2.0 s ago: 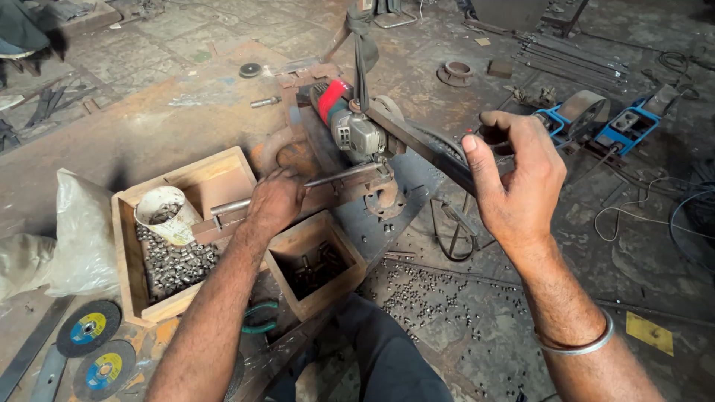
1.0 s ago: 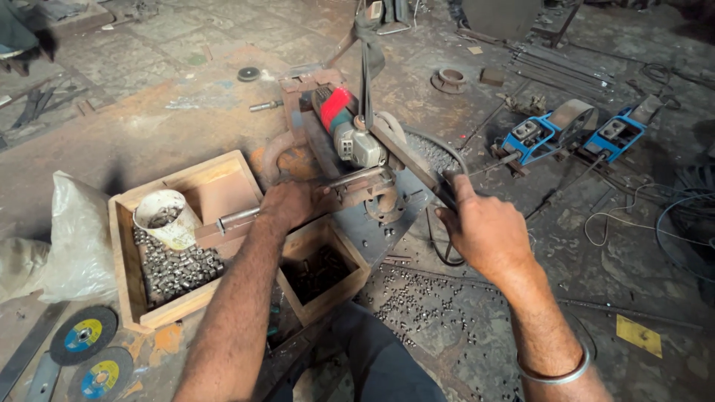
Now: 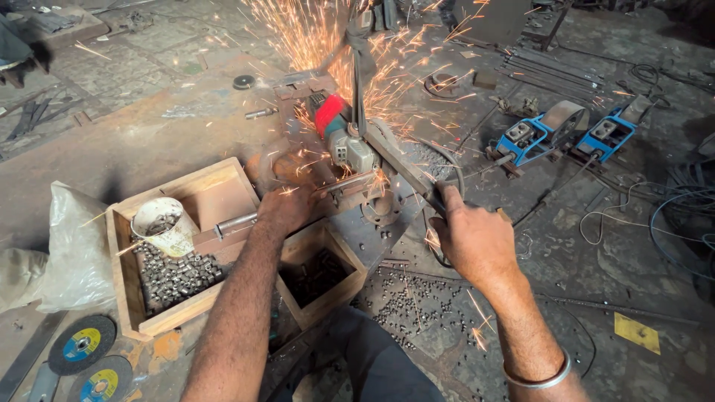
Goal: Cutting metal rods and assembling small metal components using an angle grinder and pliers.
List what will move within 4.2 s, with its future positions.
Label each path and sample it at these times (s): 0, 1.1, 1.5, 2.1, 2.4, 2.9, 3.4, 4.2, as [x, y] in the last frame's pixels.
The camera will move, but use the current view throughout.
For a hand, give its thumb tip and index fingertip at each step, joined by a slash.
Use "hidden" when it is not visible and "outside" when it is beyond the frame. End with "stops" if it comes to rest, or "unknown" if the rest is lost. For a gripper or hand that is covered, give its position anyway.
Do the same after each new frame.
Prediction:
right hand: [433, 222]/[445, 188] [429, 222]/[443, 190] [429, 224]/[442, 193] [428, 225]/[441, 194] [428, 225]/[441, 194] [429, 227]/[441, 193] [431, 226]/[443, 192] [443, 171]/[465, 143]

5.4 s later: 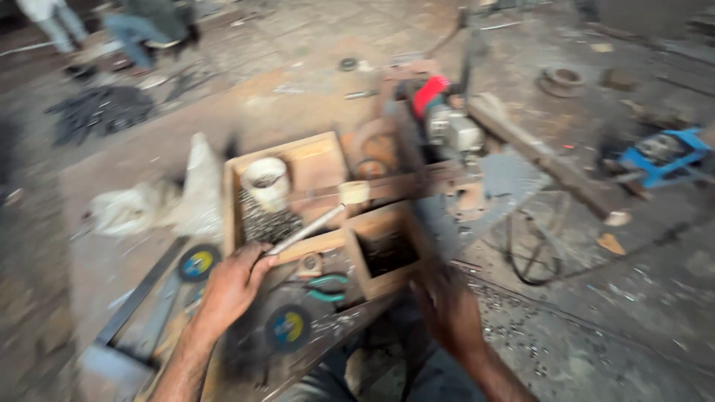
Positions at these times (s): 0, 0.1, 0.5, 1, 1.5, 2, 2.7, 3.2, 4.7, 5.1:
shiny metal rod: [266, 256] [227, 268] [198, 268] [194, 274] [184, 307] [184, 295] [193, 291] [198, 292] [220, 286] [218, 295]
green-handled pliers: [320, 287] [320, 287] [320, 287] [320, 287] [309, 284] [313, 276] [308, 259] [309, 259] [300, 317] [318, 292]
left hand: [273, 261]/[269, 247] [242, 263]/[233, 263] [214, 264]/[214, 264] [209, 272]/[208, 273] [195, 305]/[196, 293] [193, 298]/[194, 288] [205, 290]/[204, 278] [210, 293]/[208, 281] [219, 292]/[225, 298] [217, 299]/[221, 313]
right hand: [415, 287]/[422, 271] [394, 265]/[397, 252] [383, 257]/[377, 248] [369, 236]/[373, 234] [322, 283]/[316, 263] [322, 287]/[325, 278] [316, 288]/[299, 275] [315, 283]/[300, 273] [317, 322]/[314, 307] [331, 320]/[328, 302]

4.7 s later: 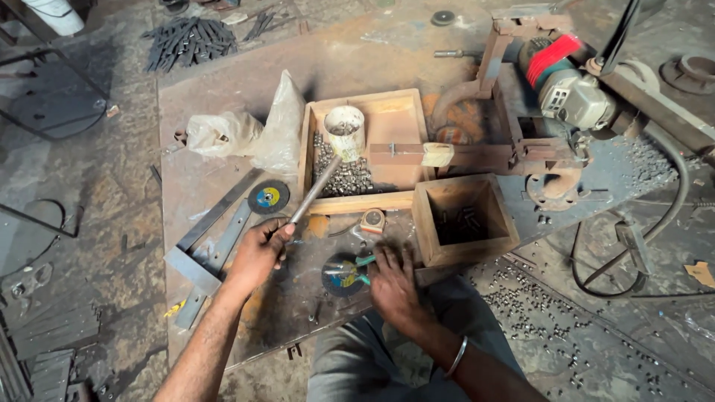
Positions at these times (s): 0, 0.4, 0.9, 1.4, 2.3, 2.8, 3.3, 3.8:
shiny metal rod: [293, 222] [290, 231] [290, 237] [284, 246] [283, 244] [289, 240] [408, 253] [540, 213]
green-handled pliers: [356, 269] [376, 250] [385, 204] [373, 208] [370, 176] [374, 238] [382, 241] [390, 245]
left hand: [292, 228]/[295, 235] [290, 234]/[290, 248] [292, 240]/[292, 254] [285, 253]/[291, 252] [281, 254]/[288, 253] [286, 246]/[295, 251] [416, 243]/[422, 229] [558, 198]/[562, 193]
right hand: [374, 278]/[372, 263] [387, 280]/[387, 262] [400, 226]/[400, 206] [391, 237]/[386, 214] [390, 177]/[398, 152] [387, 241]/[395, 235] [379, 262]/[378, 236] [386, 270]/[390, 250]

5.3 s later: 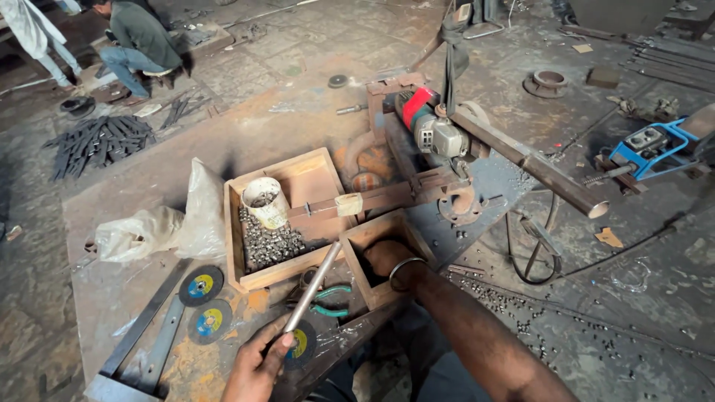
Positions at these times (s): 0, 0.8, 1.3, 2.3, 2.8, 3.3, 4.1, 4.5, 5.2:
shiny metal rod: [290, 324] [286, 332] [313, 325] hidden hidden [326, 324] [368, 193] [381, 188] [389, 187]
red and grey angle grinder with lever handle: [437, 133] [437, 133] [437, 133] [437, 133] [437, 133] [437, 133] [451, 130] stops
left hand: [291, 338]/[290, 318] [291, 334]/[292, 316] [317, 331]/[316, 312] unknown
right hand: [374, 262]/[371, 261] [368, 262]/[369, 254] [395, 247]/[388, 236] [395, 293]/[392, 289] [399, 308]/[400, 302] [431, 277]/[441, 259] [579, 118]/[610, 123] [593, 105]/[626, 119] [573, 131]/[600, 135]

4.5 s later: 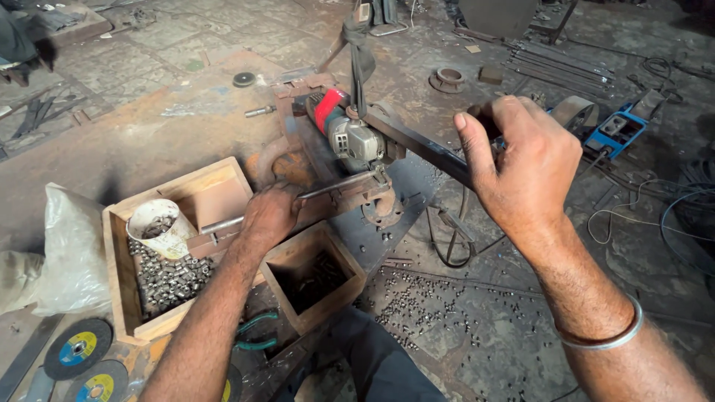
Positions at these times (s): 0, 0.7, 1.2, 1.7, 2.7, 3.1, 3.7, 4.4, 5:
left hand: [303, 202]/[296, 197] [313, 198]/[310, 196] stops
right hand: [459, 116]/[488, 128] [447, 141]/[470, 143] [431, 213]/[448, 178] [433, 223]/[443, 191] [434, 232]/[445, 197] [434, 231]/[445, 197] [433, 234]/[445, 203] stops

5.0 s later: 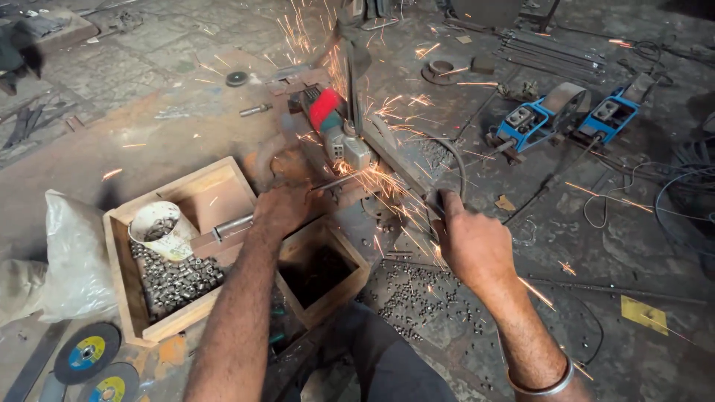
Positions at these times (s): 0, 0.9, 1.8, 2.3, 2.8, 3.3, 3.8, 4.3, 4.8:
shiny metal rod: [295, 200] [298, 198] [302, 192] [288, 222] outside [84, 349] [68, 361] outside [128, 325]
green-handled pliers: [275, 325] [275, 325] [275, 325] [275, 325] [275, 325] [275, 325] [275, 325] [243, 318] [256, 320]
left hand: [319, 192]/[307, 192] [321, 192]/[311, 191] [314, 193]/[306, 185] [296, 228]/[285, 219] [120, 387]/[104, 385] [105, 345]/[107, 347] [87, 357]/[87, 356] outside/[55, 399] [133, 328]/[135, 327]
right hand: [435, 225]/[447, 197] [435, 226]/[448, 198] [511, 281]/[543, 256] [450, 313]/[465, 291] [330, 358]/[329, 336] [331, 374]/[326, 348] [290, 357]/[290, 335] [264, 324]/[258, 311] [248, 334]/[255, 330]

